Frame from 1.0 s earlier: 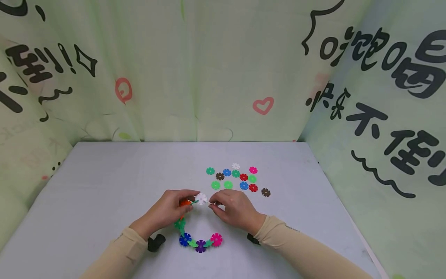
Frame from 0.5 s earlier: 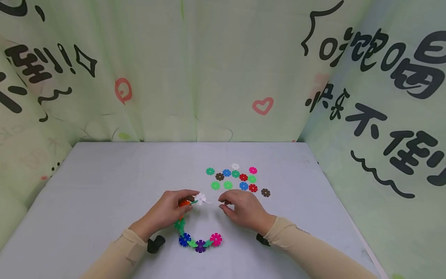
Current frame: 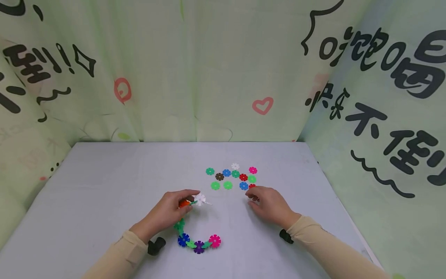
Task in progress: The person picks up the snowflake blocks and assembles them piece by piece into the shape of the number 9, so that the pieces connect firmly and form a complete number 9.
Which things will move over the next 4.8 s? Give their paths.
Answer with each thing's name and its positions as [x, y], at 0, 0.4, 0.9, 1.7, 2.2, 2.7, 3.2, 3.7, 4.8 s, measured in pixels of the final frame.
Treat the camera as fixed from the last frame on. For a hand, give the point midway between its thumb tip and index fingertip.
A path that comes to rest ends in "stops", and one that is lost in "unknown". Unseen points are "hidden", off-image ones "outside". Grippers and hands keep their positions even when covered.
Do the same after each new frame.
brown snowflake block: [265, 193] [265, 193] [266, 192] [257, 197] [218, 207] [212, 207] [212, 205] [212, 207] [209, 208]
right hand: [252, 200] [263, 194] [270, 193] [261, 197] [227, 206] [221, 205] stops

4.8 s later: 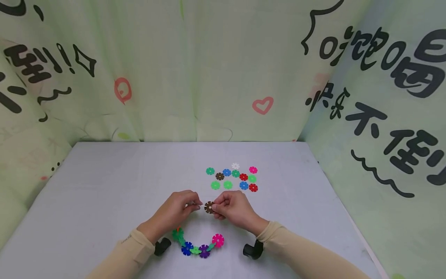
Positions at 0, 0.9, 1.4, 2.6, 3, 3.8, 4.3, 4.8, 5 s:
red snowflake block: [253, 188] [253, 187] [253, 187] [219, 205] [213, 205] stops
right hand: [218, 207] [248, 196] [259, 188] [229, 205] [223, 205] [223, 206] [222, 207] stops

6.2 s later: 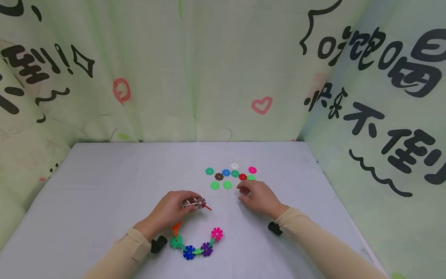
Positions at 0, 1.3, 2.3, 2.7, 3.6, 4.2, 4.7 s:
blue snowflake block: hidden [241, 193] [215, 207] [215, 208] [213, 210] stops
right hand: [243, 193] [246, 193] [223, 205] [222, 204] [221, 207] stops

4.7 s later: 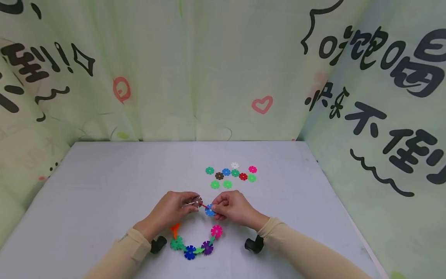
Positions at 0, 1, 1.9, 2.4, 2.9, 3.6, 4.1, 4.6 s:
brown snowflake block: [197, 202] [194, 200] [190, 197] [189, 197] [188, 196] [186, 197] [187, 198] hidden
red snowflake block: [204, 206] [201, 203] [198, 199] [197, 197] [196, 195] stops
blue snowflake block: [210, 211] [208, 206] [205, 201] [205, 199] [204, 196] stops
light green snowflake block: [228, 184] [228, 184] [219, 204] [211, 205] [211, 203] [208, 202] stops
right hand: [218, 207] [237, 184] [229, 205] [222, 208] [221, 205] [218, 203] stops

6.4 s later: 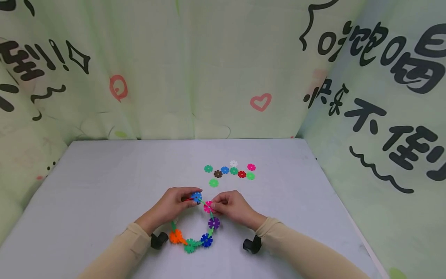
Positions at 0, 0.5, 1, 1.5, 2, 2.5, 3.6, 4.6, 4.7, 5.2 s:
blue snowflake block: [197, 198] [195, 198] [194, 201] [192, 205] [190, 205] stops
light green snowflake block: [203, 202] [202, 203] [201, 202] [198, 205] [196, 205] stops
light green snowflake block: [213, 183] [213, 183] [213, 183] [213, 183] [213, 183] [213, 183] [215, 195] [209, 206] stops
left hand: [206, 197] [206, 197] [208, 204] [207, 209] [205, 208] [203, 208] [202, 208] [203, 206] stops
right hand: [217, 205] [217, 205] [216, 205] [214, 206] [213, 205] [224, 186] [224, 194] [218, 205] stops

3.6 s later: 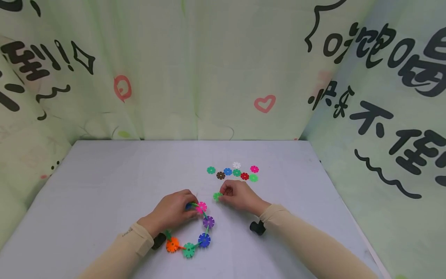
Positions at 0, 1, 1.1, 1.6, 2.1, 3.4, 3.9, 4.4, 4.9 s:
light green snowflake block: [217, 197] [211, 208] [211, 207] [210, 209] [209, 210] stops
right hand: [226, 196] [221, 208] [221, 208] [220, 210] [219, 210] [217, 209] [217, 210] [217, 209] [222, 204]

